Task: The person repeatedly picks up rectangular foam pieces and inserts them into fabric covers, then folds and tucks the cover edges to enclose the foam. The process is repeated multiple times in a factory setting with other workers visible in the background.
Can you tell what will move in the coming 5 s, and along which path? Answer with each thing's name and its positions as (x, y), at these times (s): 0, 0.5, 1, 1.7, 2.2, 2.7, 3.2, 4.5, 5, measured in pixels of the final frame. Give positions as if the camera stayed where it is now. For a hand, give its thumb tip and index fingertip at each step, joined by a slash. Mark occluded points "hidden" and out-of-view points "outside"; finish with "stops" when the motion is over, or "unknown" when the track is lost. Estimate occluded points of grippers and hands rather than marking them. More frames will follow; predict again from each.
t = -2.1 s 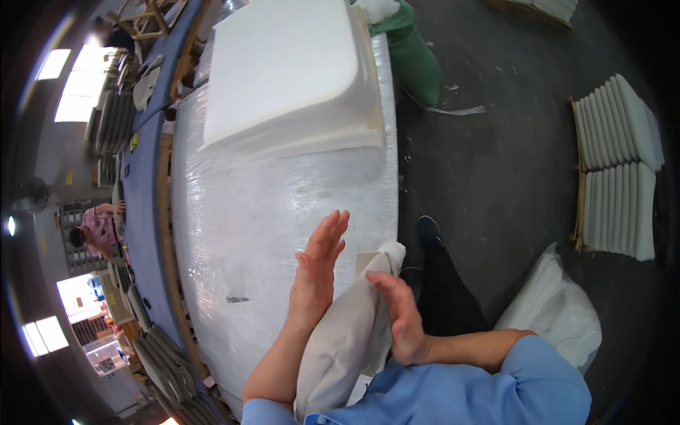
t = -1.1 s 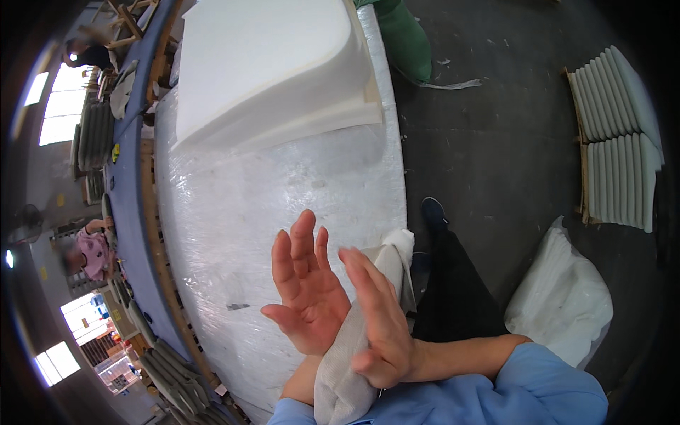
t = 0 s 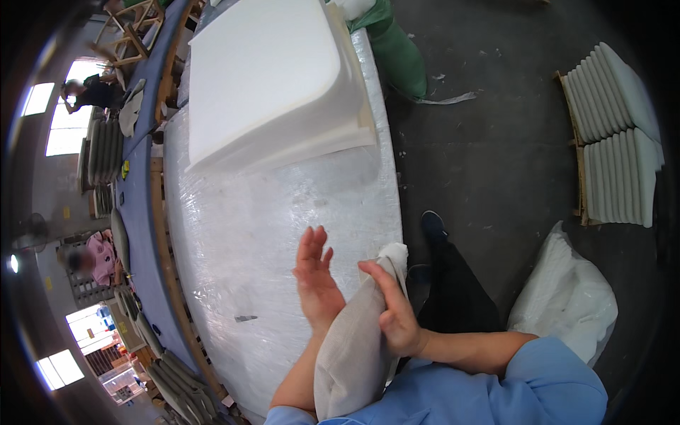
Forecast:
foam cushion in beige fabric cover: (355, 340) (336, 341) (350, 301) (342, 296) (329, 291) (327, 292) (340, 318) (355, 324) (357, 326)
left hand: (292, 270)/(309, 230) (265, 241)/(274, 222) (267, 254)/(281, 212) (269, 255)/(278, 227) (247, 262)/(249, 233) (271, 304)/(261, 244) (270, 295)/(263, 247) (306, 283)/(332, 262) (331, 281)/(343, 265)
right hand: (380, 314)/(368, 257) (331, 257)/(311, 213) (366, 274)/(345, 231) (343, 258)/(330, 222) (331, 269)/(314, 219) (342, 283)/(321, 218) (332, 271)/(312, 208) (333, 217)/(317, 201) (340, 232)/(326, 213)

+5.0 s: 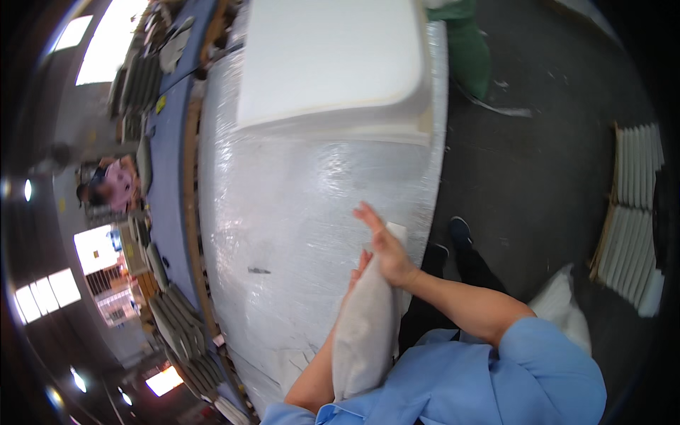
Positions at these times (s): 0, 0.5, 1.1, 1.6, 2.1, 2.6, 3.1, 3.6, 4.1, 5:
foam cushion in beige fabric cover: (367, 319) (377, 333) (358, 323) (366, 340) (363, 335) (365, 342) (374, 337) (373, 325) (363, 321) (365, 324)
left hand: (353, 271)/(367, 255) (282, 292)/(297, 267) (321, 269)/(325, 237) (337, 264)/(340, 243) (364, 352)/(330, 325) (332, 338)/(332, 339) (334, 342)/(328, 339) (355, 331)/(349, 312) (293, 287)/(337, 290) (327, 252)/(334, 232)
right hand: (376, 236)/(365, 208) (486, 251)/(478, 228) (356, 286)/(346, 245) (347, 284)/(323, 247) (369, 344)/(345, 305) (347, 331)/(344, 318) (337, 325)/(340, 320) (356, 304)/(361, 300) (378, 269)/(363, 271) (359, 269)/(337, 232)

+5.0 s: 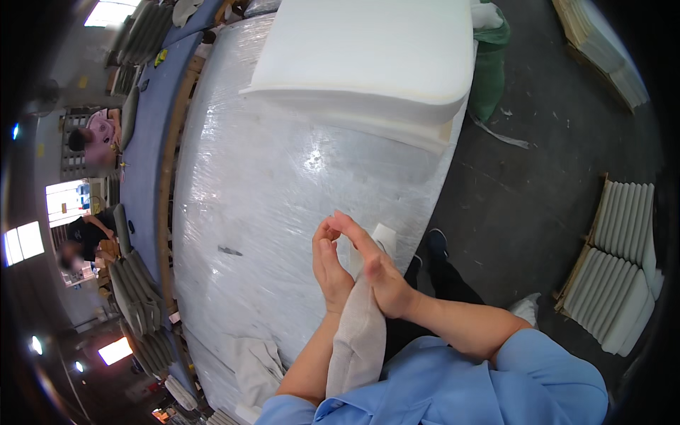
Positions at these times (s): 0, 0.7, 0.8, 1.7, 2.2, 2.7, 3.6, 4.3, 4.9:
foam cushion in beige fabric cover: (360, 324) (375, 352) (374, 352) (330, 346) (317, 357) (313, 370) (306, 354) (277, 380) (259, 358)
left hand: (325, 240)/(332, 220) (347, 382)/(364, 380) (343, 383)/(360, 376) (299, 370)/(311, 350) (289, 386)/(297, 357) (327, 393)/(330, 363) (311, 360)/(312, 349) (274, 390)/(251, 367) (253, 375)/(251, 352)
right hand: (374, 263)/(343, 220) (424, 258)/(386, 280) (417, 251)/(383, 276) (345, 350)/(322, 320) (292, 373)/(299, 361) (289, 381)/(308, 362) (284, 375)/(292, 359) (261, 388)/(253, 373) (232, 344)/(235, 331)

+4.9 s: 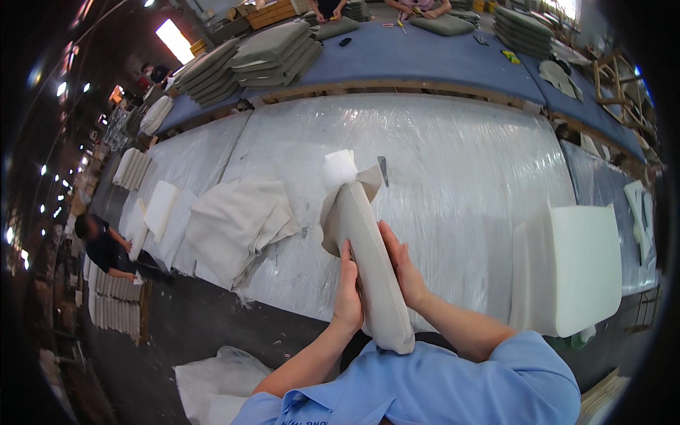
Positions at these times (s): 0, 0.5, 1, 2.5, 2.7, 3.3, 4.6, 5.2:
foam cushion in beige fabric cover: (370, 260) (354, 256) (350, 250) (341, 251) (348, 256) (341, 253) (328, 264) (312, 269)
left hand: (349, 259)/(350, 240) (340, 277)/(338, 255) (342, 288)/(337, 265) (308, 225)/(307, 213) (312, 211)/(303, 203) (301, 216)/(294, 206) (298, 309)/(302, 283) (313, 309)/(305, 283)
right hand: (403, 241)/(379, 224) (373, 247)/(364, 225) (373, 293)/(371, 253) (351, 222)/(345, 207) (342, 205)/(336, 199) (333, 201)/(326, 191) (354, 263)/(346, 244) (342, 307)/(340, 268)

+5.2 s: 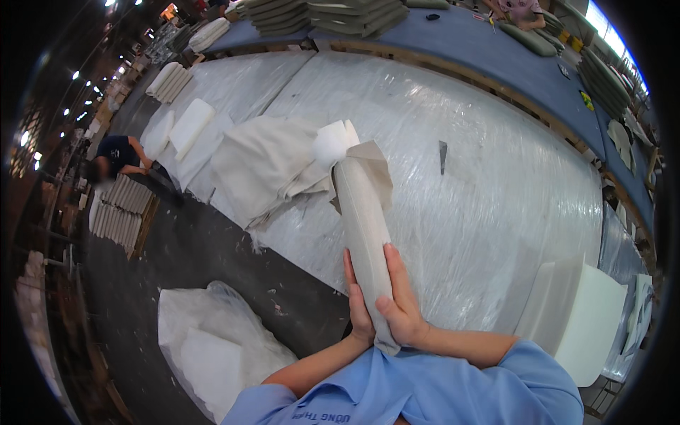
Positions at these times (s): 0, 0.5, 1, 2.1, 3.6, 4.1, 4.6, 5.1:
foam cushion in beige fabric cover: (367, 239) (373, 237) (378, 233) (384, 231) (384, 207) (382, 214) (344, 243) (363, 248)
left hand: (356, 284)/(350, 249) (373, 294)/(360, 255) (350, 207)/(340, 188) (347, 143)/(354, 139) (347, 122)/(363, 124) (350, 162)/(335, 140) (301, 165)/(294, 141) (300, 231)/(307, 233)
right hand: (388, 292)/(394, 247) (391, 281)/(399, 236) (367, 213)/(376, 175) (362, 170)/(379, 134) (379, 104)/(388, 121) (381, 137)/(387, 121) (412, 282)/(406, 289) (436, 228)/(440, 213)

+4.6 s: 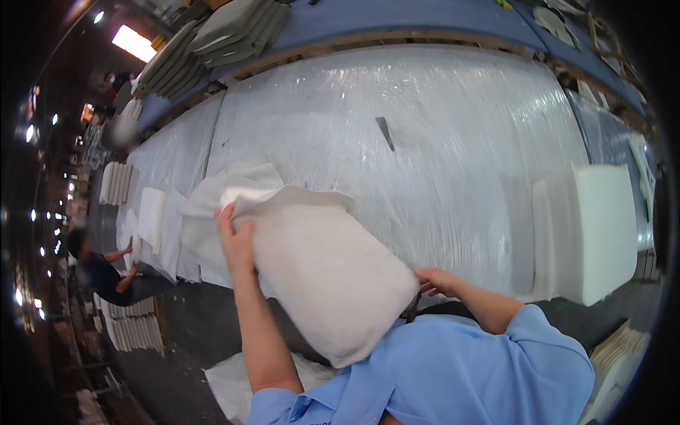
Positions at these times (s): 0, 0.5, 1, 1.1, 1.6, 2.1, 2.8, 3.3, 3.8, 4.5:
foam cushion in beige fabric cover: (324, 271) (344, 267) (337, 262) (340, 279) (363, 282) (394, 259) (375, 256) (385, 248) (372, 247) (335, 269)
left hand: (245, 224)/(228, 204) (280, 278)/(289, 273) (300, 263)/(311, 235) (297, 276)/(298, 247) (359, 308)/(325, 279) (397, 277)/(353, 251) (316, 243)/(295, 215) (329, 224)/(301, 206) (292, 212)/(271, 199) (285, 263)/(282, 260)
right hand: (409, 269)/(407, 275) (402, 219)/(401, 198) (393, 327)/(390, 274) (393, 326)/(384, 281) (361, 275)/(347, 241) (419, 267)/(389, 212) (351, 209)/(334, 198) (340, 221)/(335, 170) (329, 186)/(319, 176) (253, 221)/(286, 227)

